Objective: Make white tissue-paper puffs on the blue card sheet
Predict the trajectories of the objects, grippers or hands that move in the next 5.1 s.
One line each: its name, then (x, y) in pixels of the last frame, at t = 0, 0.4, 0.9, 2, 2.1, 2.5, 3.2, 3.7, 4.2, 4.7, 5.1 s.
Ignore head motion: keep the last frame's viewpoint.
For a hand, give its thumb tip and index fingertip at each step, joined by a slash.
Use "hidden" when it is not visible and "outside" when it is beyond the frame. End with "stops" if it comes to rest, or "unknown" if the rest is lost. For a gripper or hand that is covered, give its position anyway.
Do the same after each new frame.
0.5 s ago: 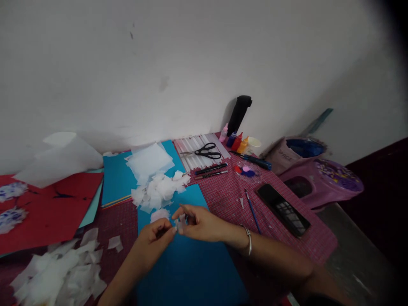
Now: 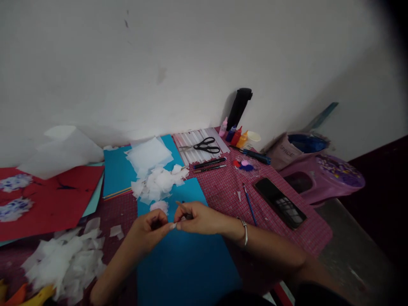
wooden craft stick: (182, 210) (189, 203) (192, 208) (186, 207) (187, 205) (186, 205) (189, 203) (186, 204) (186, 204) (186, 206) (187, 203)
small crumpled white tissue piece: (174, 225) (176, 218) (180, 216) (174, 224) (174, 223) (171, 227) (171, 224) (174, 223) (174, 220) (176, 225) (174, 221)
left hand: (173, 223)/(164, 231) (170, 223)/(170, 226) (181, 217)/(176, 218) (173, 220)/(166, 226) (172, 221)/(166, 226) (169, 224)/(163, 228) (169, 224)/(164, 223) (173, 228)/(171, 222) (172, 225)/(168, 222) (172, 230)/(174, 227) (174, 225)/(171, 225)
right hand: (177, 229)/(178, 226) (178, 219)/(181, 218) (179, 206)/(174, 212) (174, 222)/(175, 219) (175, 220)/(177, 219) (174, 222)/(176, 218) (178, 218)/(176, 217) (175, 224)/(177, 222) (177, 224)/(179, 220) (173, 227)/(175, 224) (174, 221)/(177, 220)

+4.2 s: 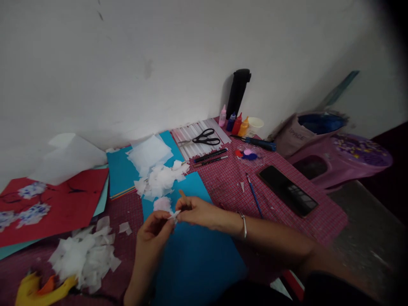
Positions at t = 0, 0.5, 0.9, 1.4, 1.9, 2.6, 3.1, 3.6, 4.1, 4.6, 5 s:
wooden craft stick: (185, 200) (185, 202) (186, 198) (191, 189) (208, 174) (209, 180) (206, 184) (203, 186) stops
small crumpled white tissue piece: (174, 216) (176, 221) (175, 217) (134, 225) (176, 187) (197, 198) (191, 197) stops
left hand: (173, 221)/(169, 218) (173, 226)/(174, 223) (175, 220)/(172, 221) (133, 232)/(127, 236) (173, 192)/(175, 197) (191, 199)/(194, 204) (187, 196)/(189, 202) stops
right hand: (177, 219)/(179, 216) (173, 223)/(175, 219) (175, 216)/(177, 215) (183, 196)/(184, 202) (207, 169)/(204, 175) (205, 178)/(204, 183) (201, 185)/(200, 190) (199, 186)/(197, 190) (201, 184)/(200, 189) (199, 185)/(198, 190) (198, 187)/(197, 192)

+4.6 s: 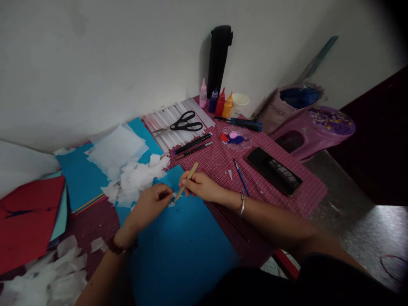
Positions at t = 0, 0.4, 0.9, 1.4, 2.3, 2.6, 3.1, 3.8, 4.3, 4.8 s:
wooden craft stick: (187, 181) (185, 183) (190, 176) (188, 179) (186, 181) (185, 181) (186, 179) (188, 179) (192, 174) (192, 175)
left hand: (170, 195)/(172, 200) (170, 196)/(172, 200) (172, 199)/(173, 203) (173, 201)/(174, 206) (168, 200)/(175, 202) (170, 210)/(175, 203) (170, 206)/(170, 208) (170, 204)/(174, 203) (166, 205)/(171, 183) (79, 192)/(79, 183)
right hand: (182, 182)/(182, 188) (181, 184)/(180, 190) (186, 174)/(185, 180) (184, 177)/(184, 183) (182, 181)/(182, 185) (180, 182)/(180, 186) (182, 179)/(181, 184) (183, 179)/(184, 184) (187, 172)/(187, 178) (187, 170)/(188, 177)

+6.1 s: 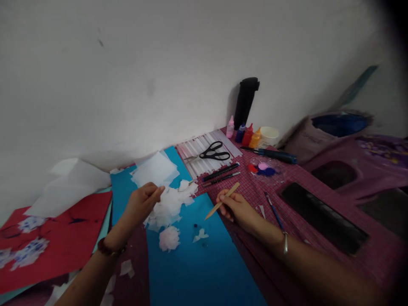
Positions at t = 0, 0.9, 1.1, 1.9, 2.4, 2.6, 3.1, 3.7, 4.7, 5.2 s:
wooden craft stick: (222, 201) (225, 194) (211, 190) (224, 212) (226, 233) (222, 230) (219, 230) (219, 229) (216, 257) (224, 273)
white tissue strip: hidden (189, 208) (191, 205) (201, 218) (207, 210) stops
small white tissue scrap: hidden hidden hidden (192, 228) (204, 264) (196, 260) (209, 254) (194, 252) (194, 244) (195, 243)
left hand: (167, 191)/(161, 204) (188, 206)/(187, 211) (193, 209)/(189, 215) (196, 234)/(191, 240) (203, 268)/(202, 274) (194, 260)/(192, 266) (206, 256)/(205, 264) (191, 247)/(191, 252) (191, 241)/(193, 234) (191, 241)/(192, 242)
right hand: (220, 196)/(219, 202) (224, 192)/(219, 196) (214, 199)/(214, 194) (215, 213)/(209, 212) (229, 220)/(228, 235) (226, 222)/(224, 235) (221, 223)/(219, 236) (223, 222)/(221, 234) (216, 263)/(215, 266) (219, 278)/(220, 282)

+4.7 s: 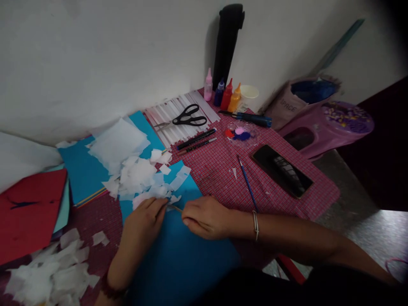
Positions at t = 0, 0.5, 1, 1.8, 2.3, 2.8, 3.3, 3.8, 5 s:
wooden craft stick: (187, 217) (193, 228) (189, 225) (168, 195) (171, 192) (169, 191) (200, 184) (201, 183) (199, 188)
white tissue square: hidden hidden hidden hidden hidden hidden hidden (148, 184) (188, 199)
left hand: (165, 207)/(167, 201) (165, 207)/(167, 207) (165, 206)/(167, 204) (160, 224)/(165, 224) (161, 225)/(165, 225) (161, 224)/(166, 224) (145, 214)/(150, 213) (147, 186)/(152, 183) (180, 203)/(181, 201)
right hand: (186, 221)/(186, 224) (187, 233)/(189, 236) (181, 228)/(181, 226) (161, 204)/(167, 207) (163, 201)/(170, 205) (160, 200)/(167, 205) (199, 174)/(198, 186) (199, 176)/(197, 187) (193, 201)/(198, 193)

